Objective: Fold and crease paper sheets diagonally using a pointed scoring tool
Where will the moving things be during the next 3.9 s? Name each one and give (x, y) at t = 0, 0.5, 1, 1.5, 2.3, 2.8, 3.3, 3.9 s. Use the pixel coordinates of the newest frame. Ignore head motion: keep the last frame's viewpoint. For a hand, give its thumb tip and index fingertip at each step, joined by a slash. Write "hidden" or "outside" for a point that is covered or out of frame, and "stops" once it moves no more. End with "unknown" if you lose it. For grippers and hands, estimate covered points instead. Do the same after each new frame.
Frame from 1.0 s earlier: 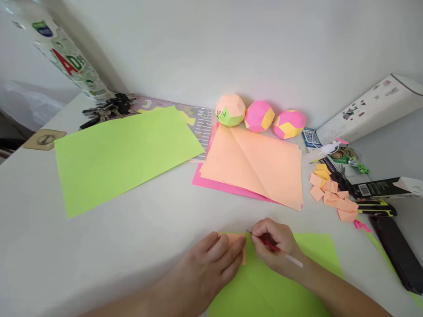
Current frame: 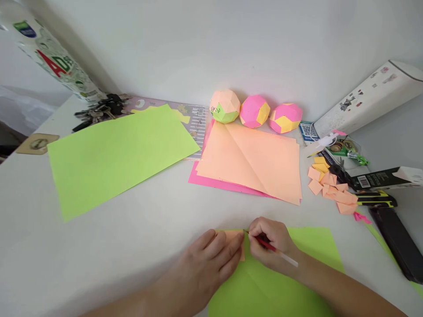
small peach paper rectangle: (233, 244) (233, 244) (232, 244) (233, 244) (235, 243) (268, 246) (267, 253) (264, 249)
red and white pointed scoring tool: (271, 248) (271, 248) (271, 248) (271, 248) (284, 225) (288, 226) (296, 277) (282, 250)
left hand: (224, 272)/(242, 248) (224, 272)/(242, 249) (224, 271)/(242, 248) (224, 272)/(242, 248) (217, 253)/(227, 245) (260, 263)/(264, 249) (259, 261)/(262, 254) (257, 270)/(263, 252)
right hand: (255, 236)/(255, 242) (254, 237)/(256, 243) (254, 237)/(255, 243) (254, 237)/(255, 243) (263, 222)/(270, 224) (271, 220)/(271, 222) (279, 269)/(265, 263) (279, 253)/(271, 253)

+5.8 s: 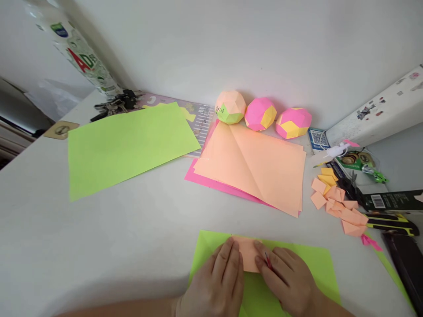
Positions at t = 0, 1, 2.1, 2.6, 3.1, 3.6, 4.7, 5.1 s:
lime green paper sheet: (261, 295) (261, 295) (261, 295) (261, 295) (261, 295) (261, 295) (265, 275) (264, 265)
small peach paper rectangle: (247, 254) (250, 254) (252, 252) (252, 252) (251, 252) (251, 251) (253, 265) (228, 281)
red and white pointed scoring tool: (268, 262) (268, 263) (295, 265) (293, 265) (293, 265) (293, 265) (329, 226) (321, 210)
left hand: (235, 276)/(243, 259) (240, 278)/(250, 255) (237, 280)/(258, 256) (236, 282)/(257, 258) (235, 282)/(258, 258) (238, 282)/(258, 257) (237, 277)/(242, 268) (200, 281)/(208, 282)
right hand: (268, 266)/(254, 261) (268, 272)/(256, 266) (272, 244)/(281, 258) (272, 245)/(281, 259) (271, 245)/(280, 259) (270, 246)/(281, 261) (321, 205)/(309, 211) (310, 187)/(311, 178)

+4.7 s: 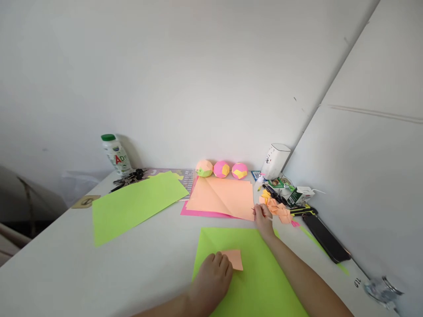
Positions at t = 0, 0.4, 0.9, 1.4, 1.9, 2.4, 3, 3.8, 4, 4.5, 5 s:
lime green paper sheet: (243, 269) (240, 260) stops
small peach paper rectangle: (232, 259) (217, 276) (207, 268) (211, 280) (210, 284) (206, 293) (198, 297) (192, 303) stops
red and white pointed scoring tool: (263, 214) (261, 209) (228, 261) (230, 268) (227, 274) (225, 281) (214, 290) (211, 296) stops
left hand: (223, 272)/(225, 265) (196, 283)/(203, 285) (183, 276)/(192, 284) (199, 286)/(194, 300) (199, 290)/(193, 305) (194, 285)/(194, 291) (187, 297)/(192, 284) (184, 298)/(185, 292) stops
right hand: (255, 203)/(254, 210) (250, 198)/(251, 194) (214, 258)/(222, 264) (212, 271)/(219, 270) (209, 274)/(216, 275) (212, 277)/(214, 282) (207, 283)/(203, 295) (204, 286)/(197, 299) stops

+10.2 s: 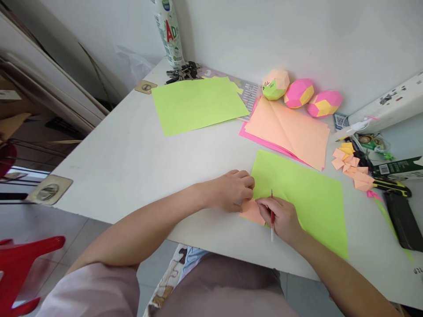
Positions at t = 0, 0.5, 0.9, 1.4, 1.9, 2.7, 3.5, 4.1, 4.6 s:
red and white pointed scoring tool: (272, 217) (272, 216) (272, 216) (272, 216) (272, 216) (309, 237) (291, 250) stops
left hand: (241, 207)/(244, 203) (241, 206)/(244, 203) (241, 206)/(244, 203) (241, 206)/(243, 202) (243, 206)/(242, 206) (248, 214)/(259, 219) (247, 226)/(261, 220) (247, 226)/(261, 221) (246, 227)/(260, 223)
right hand: (264, 206)/(257, 208) (263, 206)/(256, 209) (263, 206)/(257, 210) (263, 206)/(257, 210) (263, 205)/(257, 211) (289, 220)/(277, 213) (276, 234)/(274, 239) stops

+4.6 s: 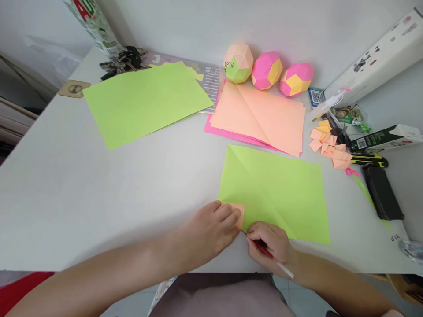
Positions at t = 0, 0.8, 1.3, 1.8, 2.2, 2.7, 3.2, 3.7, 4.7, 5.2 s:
lime green paper sheet: (274, 190) (274, 190) (268, 194) (267, 191) (273, 195) (276, 196) (276, 195) (263, 178) (261, 170) (261, 170)
small peach paper rectangle: (233, 216) (234, 218) (235, 220) (233, 208) (234, 213) (234, 217) (231, 214) (226, 200) (235, 200) (241, 199)
red and white pointed scoring tool: (268, 254) (286, 224) (319, 191) (322, 176) (326, 177) (323, 177) (342, 183) (326, 183) (259, 204) (268, 206)
left hand: (221, 234)/(237, 226) (226, 225)/(228, 229) (227, 219)/(236, 220) (232, 219)/(231, 200) (233, 218)/(233, 210) (234, 217)/(231, 214) (228, 216)/(229, 215) (224, 201)/(221, 201) (239, 200)/(223, 202) (227, 197)/(225, 194)
right hand: (252, 238)/(251, 246) (266, 216)/(267, 217) (306, 186)/(311, 175) (313, 178)/(315, 169) (313, 179)/(315, 167) (312, 177)/(313, 166) (324, 180)/(336, 180) (311, 179)/(320, 184) (241, 197)/(242, 199) (251, 198)/(252, 198)

